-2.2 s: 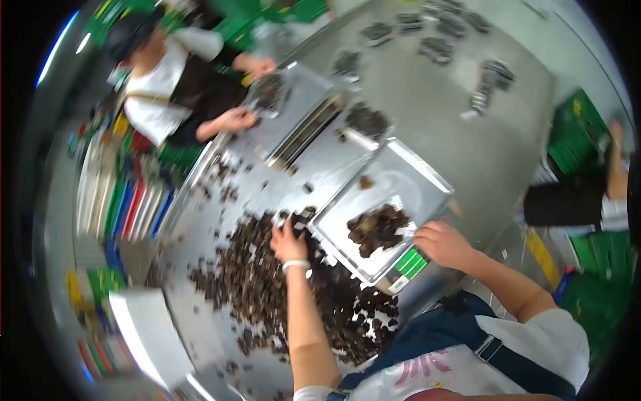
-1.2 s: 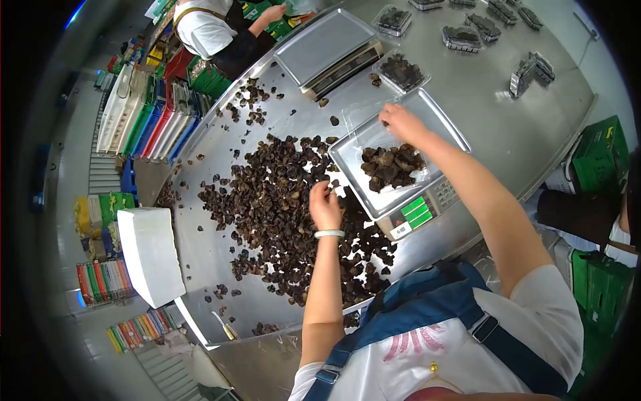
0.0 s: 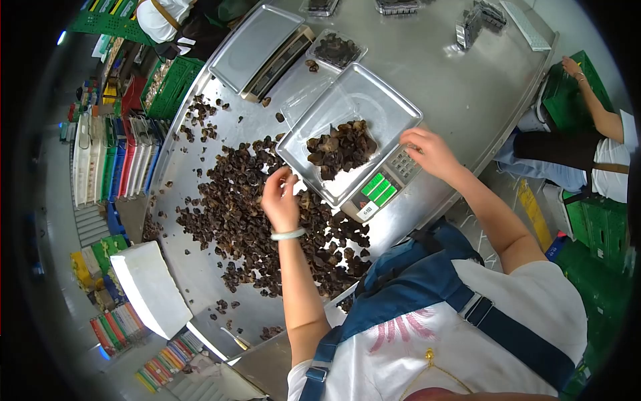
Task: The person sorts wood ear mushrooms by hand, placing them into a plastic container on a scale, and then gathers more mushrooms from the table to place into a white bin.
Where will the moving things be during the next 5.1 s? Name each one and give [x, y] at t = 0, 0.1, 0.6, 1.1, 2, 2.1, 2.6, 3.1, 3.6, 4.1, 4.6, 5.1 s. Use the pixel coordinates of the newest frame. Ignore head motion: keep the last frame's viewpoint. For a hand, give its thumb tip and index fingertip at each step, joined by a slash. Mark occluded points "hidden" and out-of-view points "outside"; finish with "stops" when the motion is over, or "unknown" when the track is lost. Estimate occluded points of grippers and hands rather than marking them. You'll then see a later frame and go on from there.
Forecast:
clear plastic clamshell container: [340, 149] [340, 149] [340, 149] [340, 149] [346, 155] [350, 153] [434, 53] [434, 53] hidden hidden hidden hidden
left hand: [292, 176]/[287, 170] [271, 186]/[271, 185] [325, 165]/[320, 156] [254, 222]/[239, 221] [321, 193]/[316, 187] [325, 193]/[317, 186] [297, 240]/[296, 237] [416, 247]/[418, 238] [504, 283]/[504, 278] [524, 289]/[524, 285] [525, 285]/[525, 281] [527, 283]/[528, 279]
right hand: [409, 151]/[402, 142] [407, 149]/[401, 140] [353, 119]/[357, 114] [371, 125]/[367, 113] [376, 161]/[375, 150] [377, 161]/[377, 152] [446, 102]/[443, 93] [462, 294]/[463, 289] [530, 293]/[532, 289] [550, 302]/[550, 303] [552, 302]/[550, 301] [552, 310]/[550, 309]

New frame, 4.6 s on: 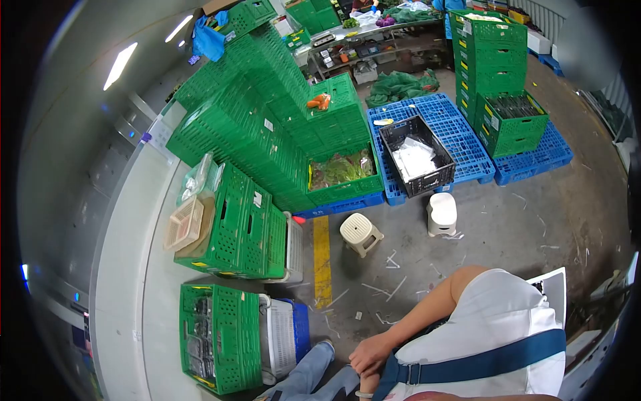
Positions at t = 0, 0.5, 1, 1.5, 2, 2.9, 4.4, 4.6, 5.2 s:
left hand: [384, 348]/[381, 343] [380, 348]/[377, 343] [382, 345]/[378, 339] [381, 353]/[376, 346] [384, 361]/[379, 354] [389, 366]/[382, 358] outside unknown
right hand: [365, 377]/[366, 368] [368, 365]/[369, 358] [370, 356]/[369, 353] [376, 361]/[373, 360] [378, 365]/[378, 362] [382, 371]/[379, 369] outside outside unknown

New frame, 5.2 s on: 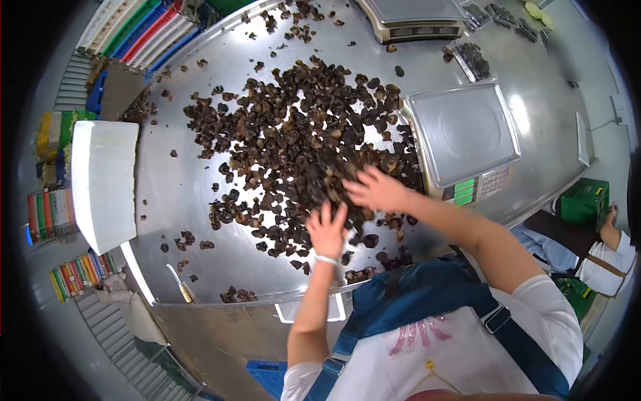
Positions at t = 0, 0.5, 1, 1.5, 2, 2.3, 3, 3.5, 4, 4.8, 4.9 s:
clear plastic clamshell container: hidden hidden hidden hidden hidden hidden [478, 4] [476, 123] [478, 146] stops
handful of wood ear mushrooms: hidden hidden hidden hidden [336, 235] [325, 220] [360, 206] [386, 181] [484, 134] [483, 142] [483, 142]
left hand: [344, 231]/[343, 207] [357, 170]/[350, 147] [464, 254]/[472, 239] [442, 217]/[444, 215] [319, 217]/[329, 209] [334, 210]/[325, 202] [369, 180]/[358, 178] [401, 158]/[385, 150] [502, 153]/[505, 134] [313, 221]/[306, 213] [289, 223]/[282, 217]
right hand: [370, 200]/[349, 195] [357, 214]/[355, 206] [424, 232]/[424, 226] [388, 245]/[385, 239] [365, 250]/[351, 244] [461, 105]/[455, 94] [485, 7]/[486, 5] [512, 124]/[510, 120] [517, 157]/[513, 150] [327, 221]/[306, 206] [327, 218]/[301, 214]

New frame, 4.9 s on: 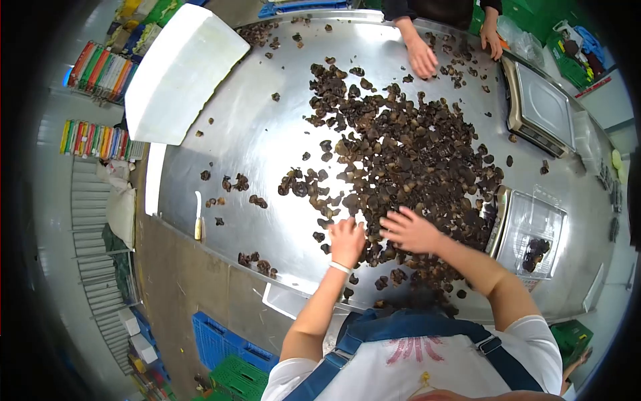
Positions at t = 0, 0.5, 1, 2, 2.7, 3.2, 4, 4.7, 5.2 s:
handful of wood ear mushrooms: hidden hidden [332, 207] [395, 236] [442, 290] [441, 301] [443, 307] [446, 297] [549, 266]
left hand: [363, 233]/[361, 224] [342, 204]/[338, 192] [339, 213]/[334, 199] [397, 223]/[400, 218] [437, 272]/[440, 265] [433, 280]/[433, 279] [440, 288]/[438, 288] [439, 289]/[443, 277] [543, 268]/[548, 252]
right hand: [399, 248]/[383, 232] [396, 206]/[389, 188] [385, 207]/[379, 194] [427, 261]/[428, 256] [442, 281]/[441, 274] [444, 294]/[443, 290] [448, 292]/[446, 288] [469, 297]/[466, 294] [539, 268]/[551, 251]

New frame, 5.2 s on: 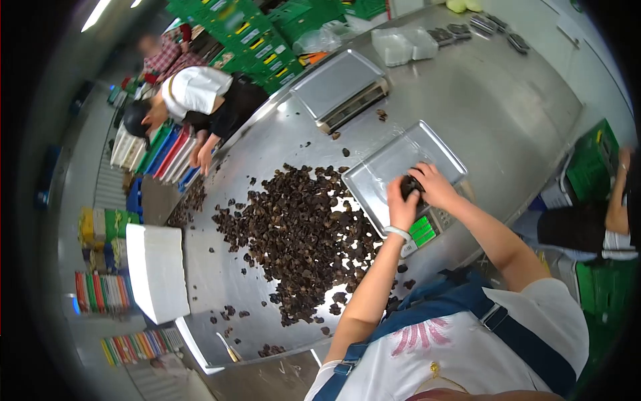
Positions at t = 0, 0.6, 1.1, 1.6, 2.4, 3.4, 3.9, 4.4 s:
handful of wood ear mushrooms: hidden hidden hidden hidden [311, 249] [434, 167] [444, 164] [444, 164]
left hand: [414, 192]/[403, 178] [403, 212]/[384, 196] [377, 265]/[368, 252] [341, 231]/[341, 220] [306, 244]/[303, 240] [431, 180]/[424, 164] [442, 248]/[444, 234] [432, 228]/[427, 216]
right hand: [423, 192]/[412, 171] [438, 183]/[423, 168] [358, 244]/[354, 243] [377, 210]/[371, 203] [349, 217]/[339, 212] [468, 166]/[461, 149] [443, 255]/[436, 248] [442, 223]/[438, 215]

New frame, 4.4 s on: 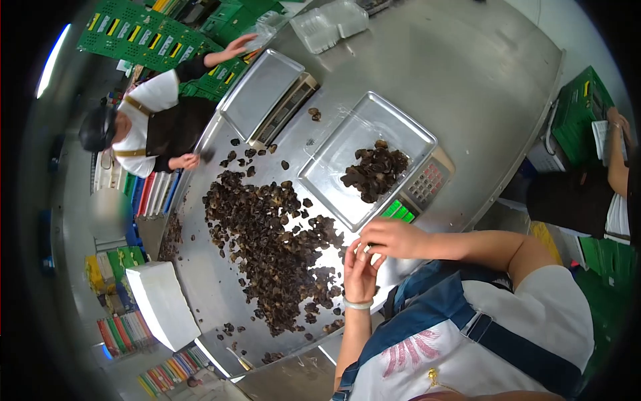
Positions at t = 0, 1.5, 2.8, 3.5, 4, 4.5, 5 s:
clear plastic clamshell container: [377, 171] [371, 176] [488, 27] stops
clear plastic clamshell container: hidden hidden [326, 40] [360, 160] [355, 177] stops
left hand: [363, 257]/[358, 241] [361, 210]/[356, 207] [351, 195]/[353, 189] [354, 249]/[357, 245] [343, 298]/[346, 295] [341, 297]/[327, 289] [286, 257]/[273, 246]
right hand: [371, 253]/[364, 244] [408, 174]/[405, 164] [327, 37]/[326, 35] [370, 191]/[331, 199] [146, 229]/[132, 213] [344, 292]/[325, 279] [274, 212]/[258, 201]

